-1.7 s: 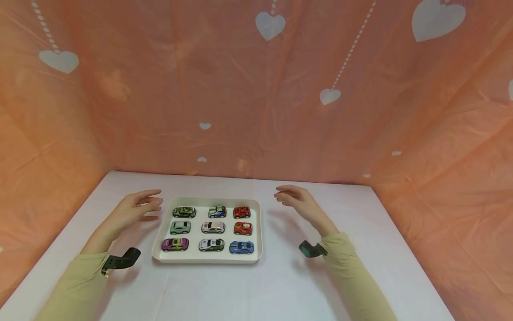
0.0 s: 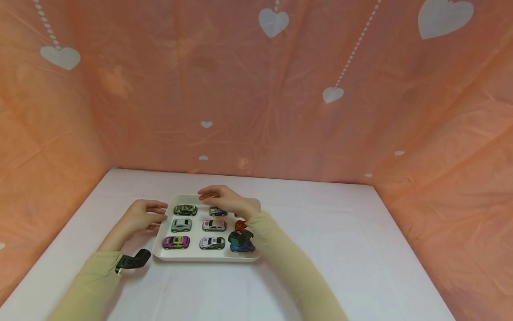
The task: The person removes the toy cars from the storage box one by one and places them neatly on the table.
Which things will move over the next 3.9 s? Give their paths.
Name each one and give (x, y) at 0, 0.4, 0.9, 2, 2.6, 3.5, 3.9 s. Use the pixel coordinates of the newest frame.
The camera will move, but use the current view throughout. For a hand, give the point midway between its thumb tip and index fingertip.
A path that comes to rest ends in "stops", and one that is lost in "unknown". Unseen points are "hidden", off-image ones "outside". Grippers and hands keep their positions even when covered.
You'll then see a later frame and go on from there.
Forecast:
green and black patterned toy car: (185, 210) (185, 210) (185, 210) (185, 209) (186, 210) (200, 203) (224, 201)
right hand: (197, 197) (190, 197) (186, 201) (184, 208) (185, 209) (199, 202) (224, 200)

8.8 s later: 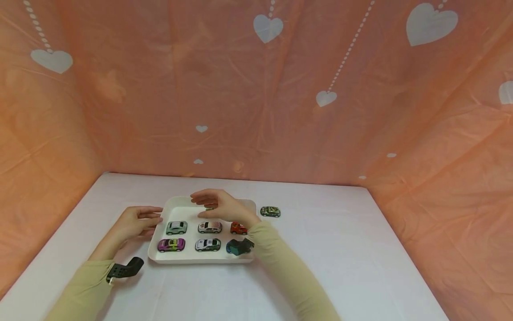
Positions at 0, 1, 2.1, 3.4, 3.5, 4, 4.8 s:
pale mint green toy car: (176, 227) (176, 227) (176, 227) (177, 227) (177, 227) (178, 227) (197, 215)
right hand: (191, 207) (177, 218) (172, 224) (174, 226) (174, 227) (174, 227) (194, 216)

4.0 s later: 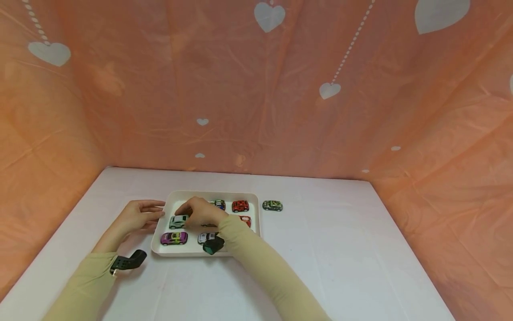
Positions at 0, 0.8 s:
pale mint green toy car: (180, 221) (198, 210)
right hand: (176, 221) (195, 210)

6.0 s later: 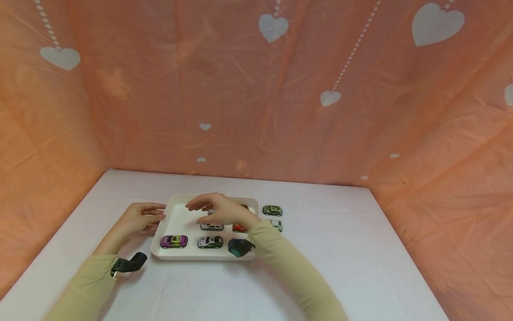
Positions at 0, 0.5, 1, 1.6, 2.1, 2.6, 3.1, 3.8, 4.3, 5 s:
purple and lime toy car: (174, 242) (174, 242) (174, 242) (174, 242) (174, 242) (175, 242) (179, 238) (215, 223) (253, 225) (278, 237)
right hand: (188, 216) (176, 227) (172, 235) (172, 240) (173, 242) (174, 241) (178, 239) (212, 224) (250, 227) (276, 238)

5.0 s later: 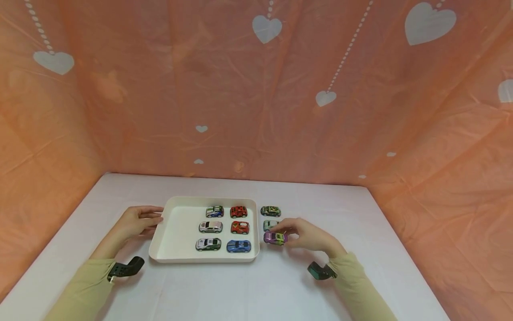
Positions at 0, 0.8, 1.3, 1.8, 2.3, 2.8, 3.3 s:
right hand: (274, 239) (275, 247) (274, 246) (274, 246) (277, 241) (269, 225) (248, 210)

